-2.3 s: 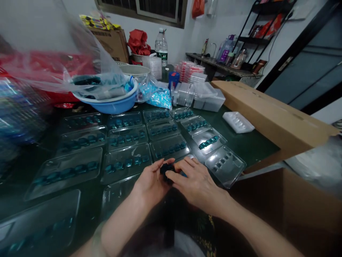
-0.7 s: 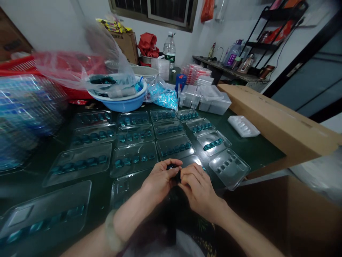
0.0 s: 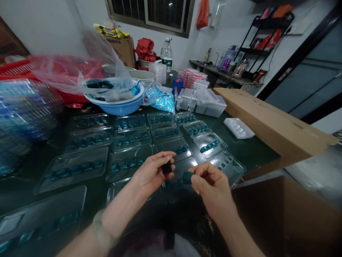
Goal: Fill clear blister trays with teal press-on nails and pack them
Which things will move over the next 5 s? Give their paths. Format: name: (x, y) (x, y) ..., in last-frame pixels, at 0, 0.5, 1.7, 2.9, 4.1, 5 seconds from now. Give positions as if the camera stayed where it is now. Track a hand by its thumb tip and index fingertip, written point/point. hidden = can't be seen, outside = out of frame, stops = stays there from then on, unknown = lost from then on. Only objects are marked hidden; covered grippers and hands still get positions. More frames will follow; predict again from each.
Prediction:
stack of teal press-on nails: (167, 168) (171, 184) (175, 187) (170, 169) (168, 177) (173, 181)
teal press-on nail: (188, 177) (179, 175) (190, 176) (220, 141) stops
left hand: (172, 158)/(174, 155) (176, 171)/(178, 172) (180, 171)/(184, 180) (170, 164)/(170, 160) (177, 179)/(178, 172) (182, 180)/(183, 178)
right hand: (193, 181)/(199, 183) (185, 172)/(188, 168) (199, 178)/(197, 171) (223, 142)/(220, 139) (183, 183)/(182, 178) (182, 186)/(185, 187)

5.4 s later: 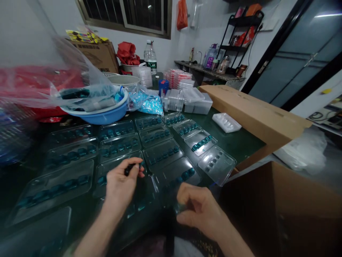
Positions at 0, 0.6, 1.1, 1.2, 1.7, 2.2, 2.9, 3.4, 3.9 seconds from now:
stack of teal press-on nails: (130, 169) (157, 193) (166, 190) (167, 190) (174, 188) (168, 181) (170, 182) (195, 195) (213, 189)
teal press-on nail: (180, 207) (173, 188) (178, 192) (180, 192) (214, 166) (207, 166) (207, 167) (201, 165) (201, 166)
left hand: (148, 168)/(149, 163) (170, 188)/(167, 193) (176, 187)/(172, 197) (179, 186)/(176, 196) (180, 184)/(181, 178) (177, 185)/(176, 175) (178, 187)/(177, 176) (199, 202)/(204, 185) (220, 197)/(219, 185)
right hand: (175, 212)/(182, 209) (178, 191)/(176, 193) (183, 201)/(181, 188) (185, 201)/(182, 192) (216, 172)/(215, 169) (212, 167)/(207, 165) (211, 169)/(206, 167) (203, 162)/(201, 162) (203, 163)/(202, 165)

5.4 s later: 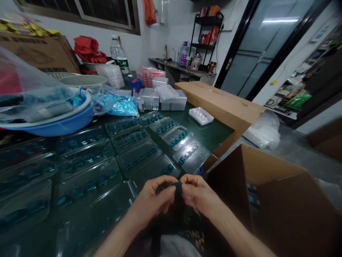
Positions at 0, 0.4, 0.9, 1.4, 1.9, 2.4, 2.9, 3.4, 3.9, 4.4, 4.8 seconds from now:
stack of teal press-on nails: (165, 188) hidden hidden hidden (154, 183) (160, 180) (158, 185) (164, 186) (163, 183) (165, 183) (159, 185)
teal press-on nail: (178, 188) (177, 189) (190, 153) (186, 155) stops
left hand: (176, 186)/(177, 184) (176, 184)/(173, 193) (171, 179)/(174, 180) (161, 181)/(163, 180) (153, 173)/(162, 170) (159, 174)/(163, 169) (157, 174)/(163, 172) (165, 177)/(171, 176) (165, 180)/(171, 171) (168, 182)/(174, 175) (150, 172)/(157, 169)
right hand: (183, 187)/(183, 187) (183, 192)/(179, 182) (193, 155)/(190, 152) (190, 153)/(187, 156) (193, 158)/(184, 149) (164, 185)/(162, 183) (166, 184)/(161, 182) (173, 180)/(170, 183) (171, 180)/(166, 178) (174, 184)/(172, 184) (180, 190)/(183, 188)

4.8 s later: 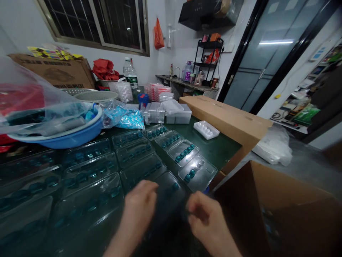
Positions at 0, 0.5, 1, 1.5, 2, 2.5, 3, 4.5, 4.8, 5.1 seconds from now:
stack of teal press-on nails: (165, 209) (156, 211) (147, 221) hidden hidden hidden hidden (146, 205) (147, 206) (148, 211)
teal press-on nail: hidden (169, 203) (162, 212) (169, 214) (168, 228) (171, 220) (201, 167) (196, 170) stops
left hand: (156, 193)/(163, 190) (169, 213)/(169, 195) (162, 221)/(165, 208) (170, 221)/(165, 223) (163, 222)/(156, 241) (167, 215)/(164, 234) (165, 214)/(170, 211) (156, 200)/(158, 196) (157, 206)/(158, 195) (156, 207)/(159, 201)
right hand: (189, 217)/(192, 215) (174, 209)/(173, 201) (171, 215)/(168, 216) (173, 215)/(176, 216) (172, 220)/(177, 214) (175, 230)/(171, 219) (203, 170)/(201, 167) (196, 167)/(191, 166) (171, 192)/(165, 187) (160, 209)/(157, 209)

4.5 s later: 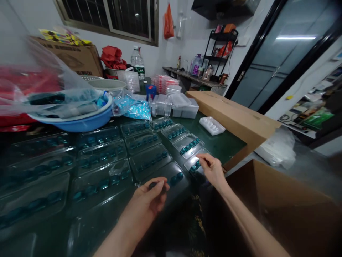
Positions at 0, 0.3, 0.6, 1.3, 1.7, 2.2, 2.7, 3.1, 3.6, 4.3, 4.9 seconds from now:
stack of teal press-on nails: (155, 186) (156, 187) (157, 192) (153, 192) (153, 194) hidden hidden hidden hidden hidden hidden
teal press-on nail: hidden hidden hidden (166, 191) (168, 192) (168, 195) (170, 196) (205, 165) (205, 156) stops
teal press-on nail: hidden hidden hidden hidden hidden hidden hidden hidden hidden (163, 184) (168, 196)
left hand: (164, 183)/(166, 180) (165, 188)/(165, 179) (164, 189)/(166, 185) (163, 187)/(161, 188) (166, 189)/(163, 192) (166, 187)/(164, 193) (171, 189)/(168, 195) (173, 186)/(172, 185) (166, 186)/(168, 186) (164, 187)/(168, 178) (167, 201)/(175, 187)
right hand: (201, 158)/(196, 157) (178, 177)/(173, 173) (168, 191)/(166, 190) (168, 196)/(166, 193) (170, 195)/(168, 190) (174, 194)/(175, 200) (176, 207)/(172, 198) (204, 169)/(202, 164) (205, 155)/(204, 155) (186, 176)/(180, 169) (169, 202)/(170, 202)

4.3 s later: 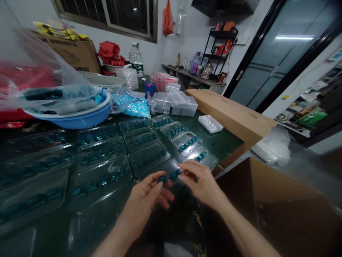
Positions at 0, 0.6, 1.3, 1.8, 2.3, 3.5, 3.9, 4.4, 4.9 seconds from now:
teal press-on nail: (162, 179) (167, 191) (173, 186) (173, 189) (178, 187) (207, 150) (206, 152) hidden hidden
left hand: (163, 182)/(167, 174) (167, 195)/(174, 182) (170, 191)/(176, 183) (176, 187)/(176, 186) (175, 185)/(176, 190) (144, 176)/(142, 169) (141, 176)/(139, 169) (90, 191)/(92, 181) (142, 234)/(154, 230)
right hand: (185, 172)/(179, 165) (168, 197)/(169, 197) (178, 192)/(176, 196) (181, 195)/(176, 184) (184, 193)/(180, 187) (208, 150)/(207, 151) (205, 151)/(206, 153) (201, 159)/(201, 159) (156, 207)/(168, 203)

